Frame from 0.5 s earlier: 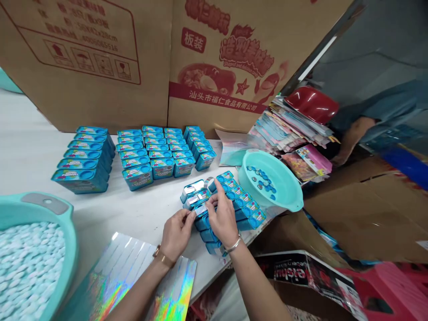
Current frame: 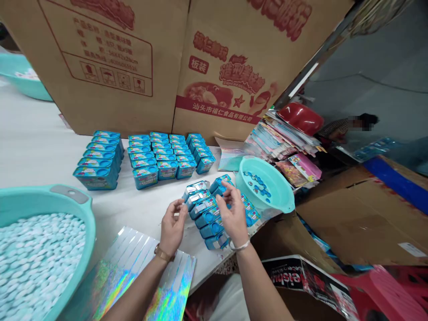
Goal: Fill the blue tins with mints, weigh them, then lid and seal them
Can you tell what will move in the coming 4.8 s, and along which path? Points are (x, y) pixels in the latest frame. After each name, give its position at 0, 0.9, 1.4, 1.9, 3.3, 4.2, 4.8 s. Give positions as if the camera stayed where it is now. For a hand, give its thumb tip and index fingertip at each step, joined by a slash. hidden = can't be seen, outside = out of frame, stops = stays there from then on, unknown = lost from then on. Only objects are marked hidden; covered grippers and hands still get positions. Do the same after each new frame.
holographic seal strip: hidden (207, 182) (217, 202) (207, 223) (209, 214) stops
holographic seal strip: hidden hidden hidden hidden hidden (184, 269) (186, 290)
left hand: (186, 206)/(185, 201) (198, 205)/(192, 188) (198, 223)/(197, 201) (200, 222)/(200, 235) (197, 226)/(195, 225) (179, 284)/(184, 251) (178, 286)/(183, 253)
right hand: (219, 197)/(220, 183) (211, 175)/(211, 178) (221, 201)/(224, 208) (216, 216)/(212, 221) (218, 208)/(217, 199) (191, 267)/(186, 257) (202, 274)/(198, 280)

